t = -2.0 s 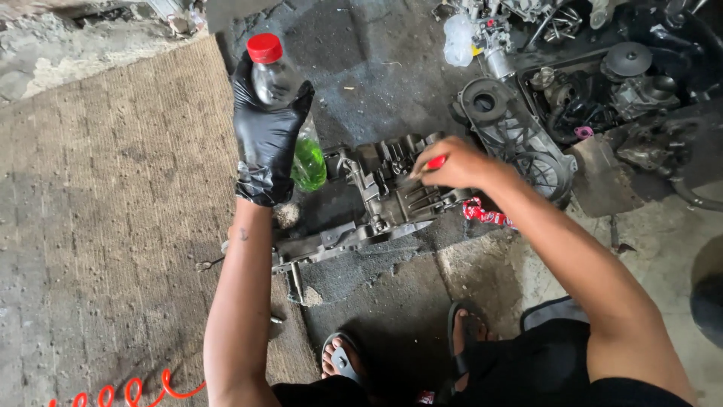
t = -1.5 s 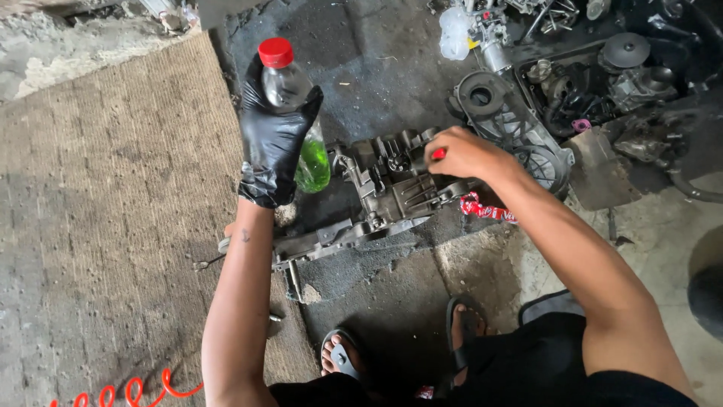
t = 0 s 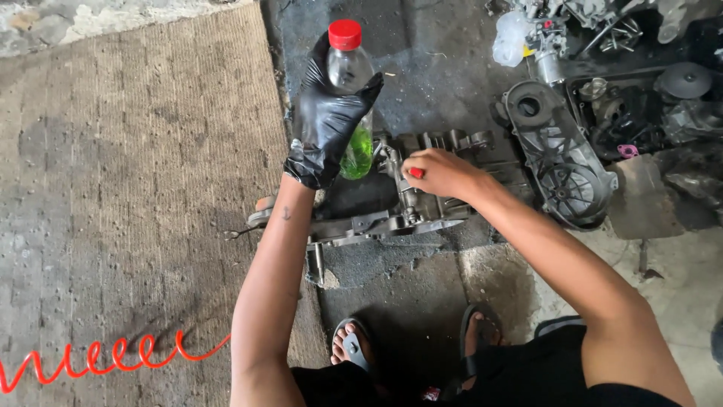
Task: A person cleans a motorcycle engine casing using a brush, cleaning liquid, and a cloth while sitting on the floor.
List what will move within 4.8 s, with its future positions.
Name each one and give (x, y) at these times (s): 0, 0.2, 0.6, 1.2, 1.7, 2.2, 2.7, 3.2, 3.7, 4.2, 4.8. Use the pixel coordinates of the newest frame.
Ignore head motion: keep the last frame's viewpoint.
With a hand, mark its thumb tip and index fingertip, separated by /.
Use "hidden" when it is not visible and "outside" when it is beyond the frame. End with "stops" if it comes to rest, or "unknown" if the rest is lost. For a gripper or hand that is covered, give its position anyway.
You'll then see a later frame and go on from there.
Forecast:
clear plastic bottle with red cap and green liquid: (351, 102) (351, 100) (347, 101) (346, 102) (342, 108) (348, 110) (359, 120) (380, 126) (469, 176) (516, 194) (480, 155)
paintbrush with red-tipped wooden handle: (411, 171) (416, 156) (411, 152) (413, 161) (435, 138) (447, 132) (496, 152) (517, 133) (597, 112) (542, 138) (473, 87)
left hand: (379, 82)/(333, 33) (377, 83)/(335, 32) (373, 83)/(334, 30) (370, 81)/(332, 31) (366, 87)/(326, 39) (371, 96)/(337, 45) (382, 104)/(350, 54) (420, 113)/(377, 64) (494, 179)/(484, 138) (522, 213)/(534, 178) (463, 131)/(503, 174)
right hand: (412, 174)/(416, 182) (411, 164)/(409, 164) (409, 156)/(417, 165) (412, 165)/(414, 173) (430, 140)/(428, 142) (447, 138)/(442, 134) (487, 161)/(483, 158) (513, 138)/(507, 129) (597, 109)/(589, 100) (536, 146)/(531, 130) (698, 235)/(685, 233)

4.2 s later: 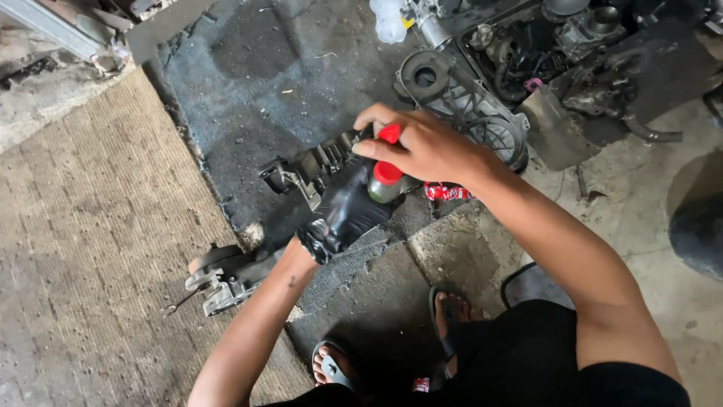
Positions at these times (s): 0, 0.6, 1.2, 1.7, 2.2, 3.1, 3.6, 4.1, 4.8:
clear plastic bottle with red cap and green liquid: (384, 189) (340, 162) (338, 175) (266, 167) (187, 187) (186, 183) (239, 171) (283, 160) (252, 163)
paintbrush with red-tipped wooden handle: (371, 136) (305, 103) (303, 126) (206, 109) (107, 132) (90, 132) (188, 116) (263, 104) (166, 95)
grey cloth with black edging: (533, 287) (533, 287) (575, 325) (580, 268) (438, 188) (460, 215) (699, 349) outside hidden
left hand: (394, 205)/(396, 168) (315, 146)/(370, 172) (365, 138)/(395, 145) (291, 158)/(259, 120) (223, 170)/(148, 141) (170, 182)/(158, 148) unknown
right hand: (364, 147)/(362, 130) (567, 169)/(565, 168) (574, 337)/(592, 333) (635, 275)/(639, 273) (442, 190)/(438, 147) (476, 212)/(470, 176) outside outside (423, 219)/(415, 199)

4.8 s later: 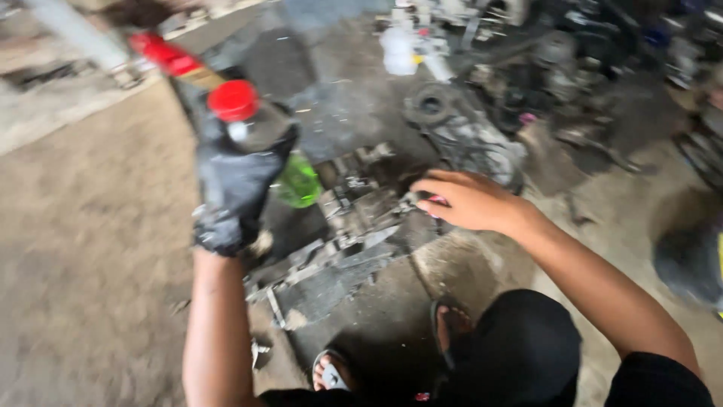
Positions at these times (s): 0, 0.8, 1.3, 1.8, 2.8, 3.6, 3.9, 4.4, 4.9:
clear plastic bottle with red cap and green liquid: (269, 141) (209, 192) (216, 204) (202, 199) (236, 183) (261, 230) (249, 229) stops
paintbrush with red-tipped wooden handle: (198, 75) (181, 104) (210, 112) (254, 114) (343, 140) (341, 184) (350, 199) (337, 222) (341, 217)
grey cloth with yellow underside: hidden hidden hidden hidden hidden hidden hidden (139, 406) (192, 363)
left hand: (266, 156)/(221, 123) (248, 186)/(206, 149) (255, 179)/(227, 142) (226, 174)/(216, 159) (252, 156)/(226, 143) (269, 212)/(253, 204) (265, 210)/(244, 198) (243, 197)/(232, 189) (213, 365)/(194, 368)
right hand: (422, 207)/(415, 191) (267, 129)/(245, 116) (252, 137)/(231, 105) (263, 126)/(255, 104) (344, 149)/(340, 139) (358, 194)/(335, 187) (380, 214)/(352, 208) (333, 213)/(305, 204) (333, 209)/(314, 204)

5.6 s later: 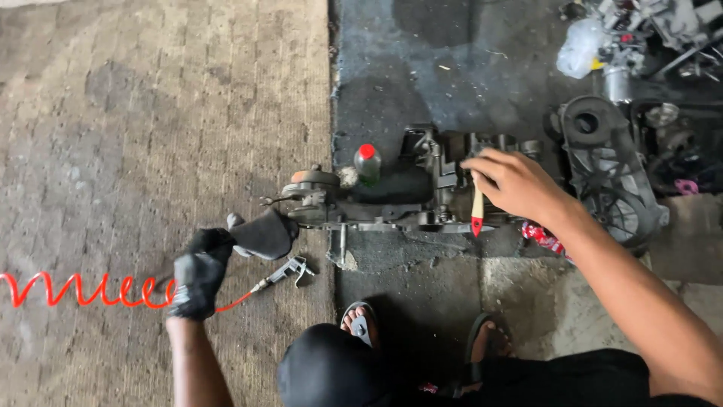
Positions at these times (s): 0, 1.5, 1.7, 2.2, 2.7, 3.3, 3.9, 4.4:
paintbrush with red-tipped wooden handle: (479, 194) (439, 123) (458, 105) (472, 102) (439, 91) (404, 85) (391, 93) (407, 108)
grey cloth with yellow underside: (254, 235) (569, 163) (545, 183) (511, 175) (493, 172) (482, 235) (502, 237) (494, 233)
left hand: (232, 243)/(223, 235) (442, 143)/(436, 133) (469, 126)/(475, 141) (494, 145)/(488, 134) (466, 113)/(457, 107) (437, 104)/(423, 99) (422, 111)/(409, 114) (427, 132)/(413, 123)
right hand: (475, 169)/(466, 167) (577, 139)/(567, 120) (538, 166)/(521, 148) (505, 156)/(506, 125) (473, 161)/(493, 126) (475, 215)/(458, 203) (486, 220)/(477, 214) (487, 218)/(475, 212)

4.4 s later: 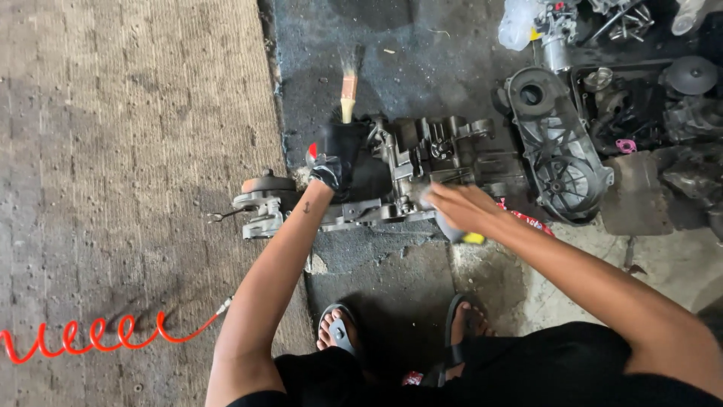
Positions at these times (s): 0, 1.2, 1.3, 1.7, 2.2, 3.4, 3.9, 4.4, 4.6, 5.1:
paintbrush with red-tipped wooden handle: (348, 102) (349, 104) (350, 105) (353, 108) (359, 104) (366, 102) (363, 101) (375, 111) stops
grey cloth with yellow underside: (452, 220) (451, 217) (436, 215) (436, 188) (435, 181) (459, 213) (454, 211) (468, 200) (466, 209) (472, 215)
left hand: (373, 125)/(357, 117) (370, 124)/(357, 119) (372, 122)/(359, 115) (365, 128)/(351, 124) (367, 125)/(353, 116) (364, 128)/(361, 108) (372, 128)/(357, 113) (381, 130)/(367, 117) (385, 134)/(368, 117) (383, 139)/(368, 124)
right hand: (443, 205)/(431, 200) (439, 203)/(425, 203) (430, 202)/(418, 204) (427, 175)/(411, 164) (421, 166)/(420, 161) (450, 199)/(437, 193) (447, 198)/(435, 193) (455, 183)/(450, 180) (461, 198)/(451, 193) (467, 201)/(460, 189)

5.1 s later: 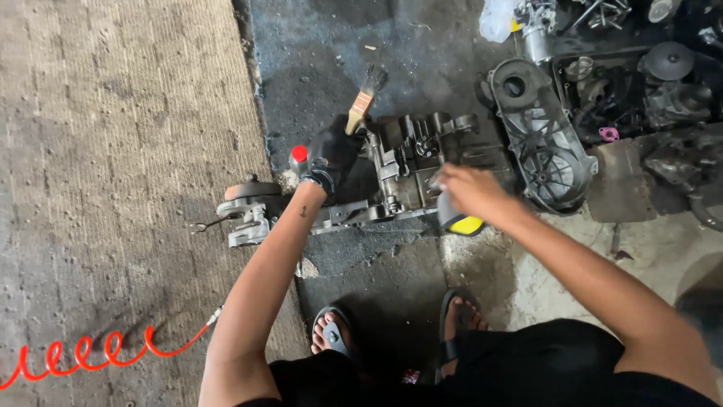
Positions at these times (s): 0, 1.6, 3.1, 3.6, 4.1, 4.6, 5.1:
paintbrush with red-tipped wooden handle: (358, 112) (365, 137) (367, 116) (371, 116) (367, 113) (355, 117) (354, 118)
grey cloth with yellow underside: (458, 209) (440, 199) (433, 191) (422, 180) (419, 158) (396, 142) (388, 149)
left hand: (364, 138)/(349, 124) (359, 147)/(361, 143) (370, 131)/(361, 122) (378, 133)/(361, 120) (369, 134)/(358, 129) (361, 134)/(352, 126) (367, 134)/(353, 131)
right hand: (452, 195)/(444, 185) (436, 176)/(429, 169) (418, 177)/(411, 169) (401, 169)/(397, 163) (405, 147)/(403, 142) (389, 118)/(386, 111) (377, 128)/(376, 119)

